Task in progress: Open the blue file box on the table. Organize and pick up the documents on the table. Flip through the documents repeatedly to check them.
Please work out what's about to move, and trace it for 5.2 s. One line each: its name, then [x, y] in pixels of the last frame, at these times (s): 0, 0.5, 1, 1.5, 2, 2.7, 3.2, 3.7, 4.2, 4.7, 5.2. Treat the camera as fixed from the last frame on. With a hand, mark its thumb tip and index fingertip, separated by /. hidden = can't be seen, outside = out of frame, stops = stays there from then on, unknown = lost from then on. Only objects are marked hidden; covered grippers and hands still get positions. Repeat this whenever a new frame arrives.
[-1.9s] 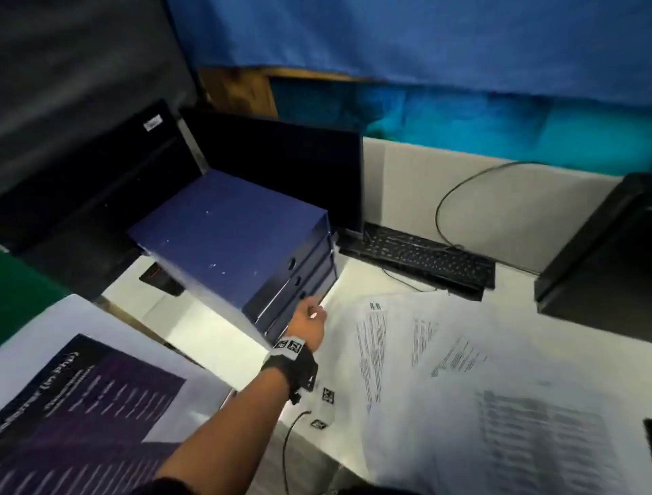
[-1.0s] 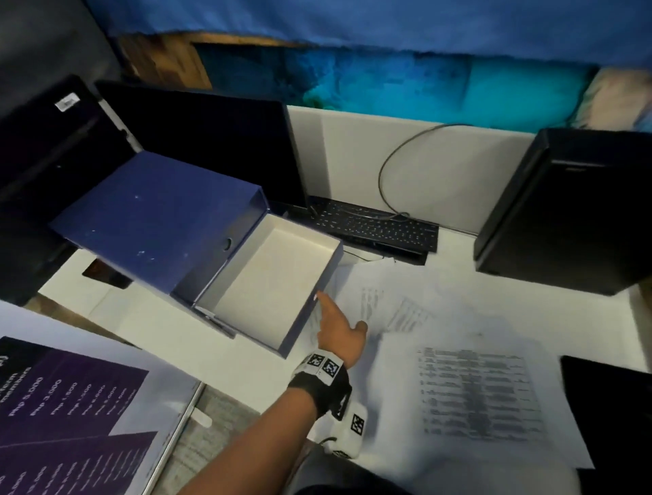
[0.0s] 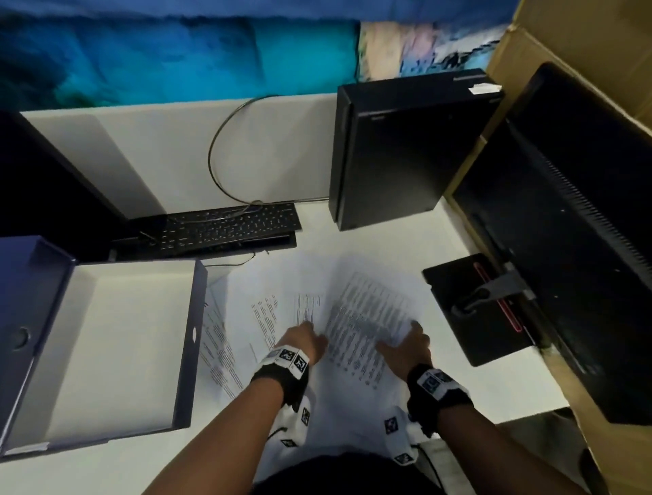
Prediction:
stack of printed white documents: [328, 337] [327, 333] [326, 328] [329, 327] [333, 325] [335, 320] [334, 313] [338, 296] [341, 242] [335, 250] [334, 241]
left hand: [324, 333]/[311, 333] [314, 337]/[292, 319] [319, 340]/[289, 312] [300, 339]/[264, 313] [290, 336]/[266, 327] [282, 327]/[248, 314] [300, 323]/[288, 323] [289, 317]/[274, 300] [284, 271]/[280, 252] [280, 263]/[277, 243] [280, 227]/[272, 207]
right hand: [377, 341]/[416, 326] [373, 338]/[407, 329] [367, 339]/[402, 324] [367, 339]/[399, 323] [368, 338]/[401, 319] [364, 329]/[399, 314] [356, 334]/[362, 320] [364, 321]/[363, 301] [366, 275]/[364, 257] [373, 259]/[373, 244] [370, 255]/[378, 224]

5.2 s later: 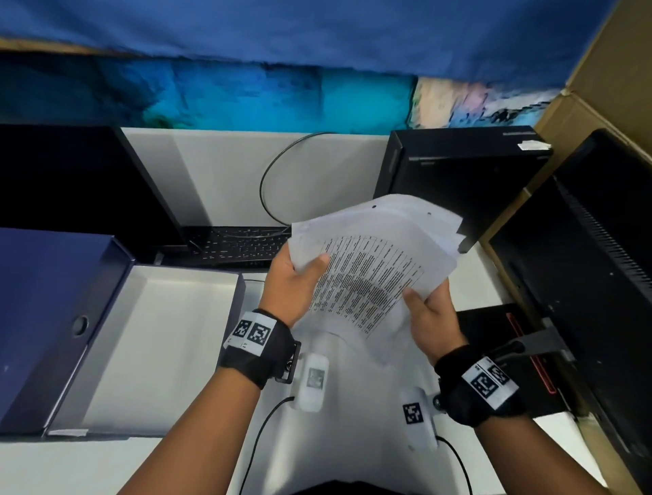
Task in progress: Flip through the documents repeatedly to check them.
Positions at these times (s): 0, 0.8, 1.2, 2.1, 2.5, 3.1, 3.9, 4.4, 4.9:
stack of printed white documents: [369, 274] [356, 293] [350, 307] [357, 283] [361, 311] [367, 285] [353, 292] [372, 301] [370, 305]
left hand: [325, 255]/[319, 235] [299, 225]/[309, 230] [318, 282]/[314, 272] [308, 288]/[298, 247] [308, 294]/[314, 282] [322, 296]/[324, 267] [330, 266]/[340, 228] [293, 284]/[295, 259] [305, 300]/[303, 289]
right hand: [406, 292]/[416, 263] [426, 243]/[419, 257] [393, 298]/[400, 286] [391, 292]/[422, 252] [400, 304]/[393, 291] [394, 297]/[392, 279] [397, 274]/[384, 262] [447, 299]/[446, 282] [438, 319]/[439, 307]

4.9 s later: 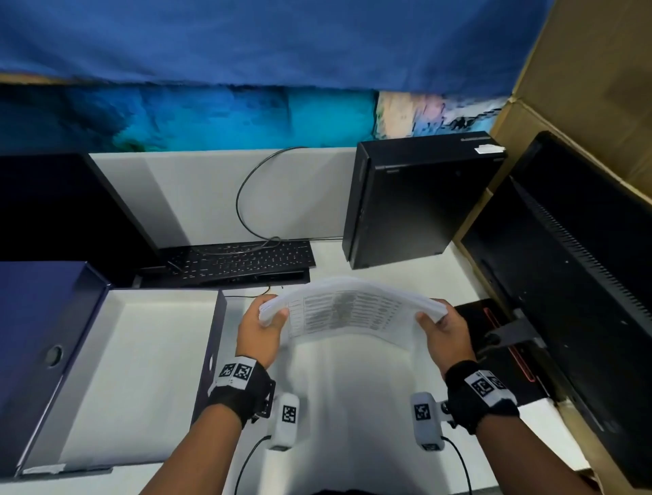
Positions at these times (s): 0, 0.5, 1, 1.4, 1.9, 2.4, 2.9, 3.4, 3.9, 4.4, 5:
stack of printed white documents: [350, 310] [341, 317] [349, 311] [342, 280] [345, 279] [340, 287] [338, 285] [342, 281] [339, 296] [332, 298] [350, 283]
left hand: [286, 311]/[283, 300] [270, 293]/[275, 296] [310, 286]/[313, 279] [289, 262]/[256, 229] [299, 279]/[291, 259] [288, 280]/[271, 251] [285, 261]/[278, 249] [291, 276]/[283, 263] [293, 296]/[281, 272] [290, 280]/[283, 265] [298, 286]/[291, 265]
right hand: [417, 319]/[416, 307] [415, 295]/[418, 302] [353, 305]/[354, 278] [387, 265]/[393, 253] [380, 287]/[394, 268] [381, 290]/[404, 255] [384, 273]/[394, 262] [386, 282]/[394, 268] [381, 293]/[398, 267] [347, 276]/[342, 243] [291, 309]/[282, 253]

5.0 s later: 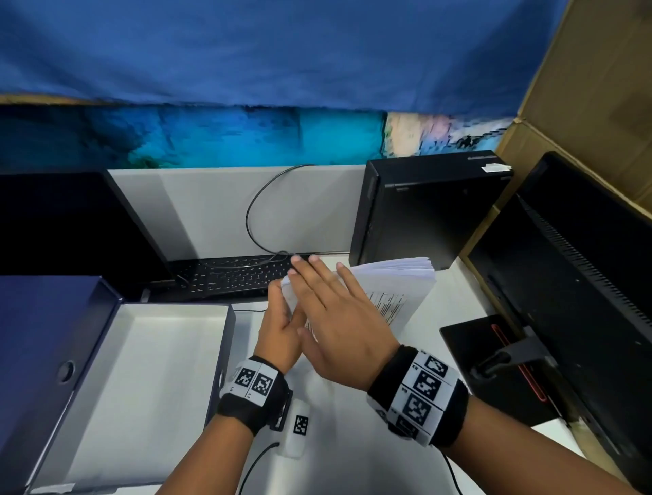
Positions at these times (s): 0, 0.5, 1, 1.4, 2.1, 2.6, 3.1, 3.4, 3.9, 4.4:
stack of printed white documents: [362, 301] [345, 312] [352, 303] [349, 312] [354, 327] [372, 329] [365, 322] [364, 334] [354, 322] [347, 290]
left hand: [309, 303]/[303, 282] [300, 302]/[298, 285] [297, 277]/[291, 260] [299, 314]/[293, 299] [306, 311]/[313, 301] [293, 300]/[280, 280] [296, 328]/[295, 320] [296, 341]/[294, 323] [327, 292]/[336, 284] [300, 272]/[284, 255]
right hand: [305, 327]/[296, 270] [375, 295]/[374, 250] [401, 267]/[403, 256] [389, 302]/[396, 293] [371, 289]/[358, 274] [446, 306]/[441, 292] [430, 333]/[434, 321] [427, 347]/[441, 324] [373, 300]/[366, 288] [384, 286]/[393, 263]

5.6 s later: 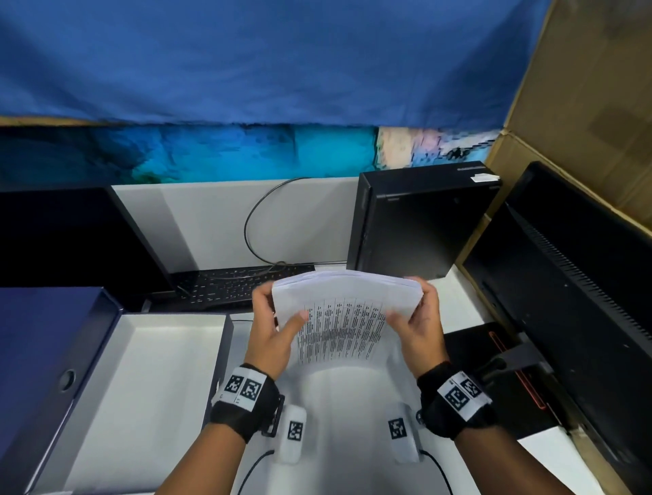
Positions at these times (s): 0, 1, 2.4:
left hand: [305, 305]/[286, 287] [294, 323]/[286, 295] [296, 342]/[293, 326]
right hand: [388, 307]/[403, 283] [379, 316]/[401, 291] [377, 327]/[380, 313]

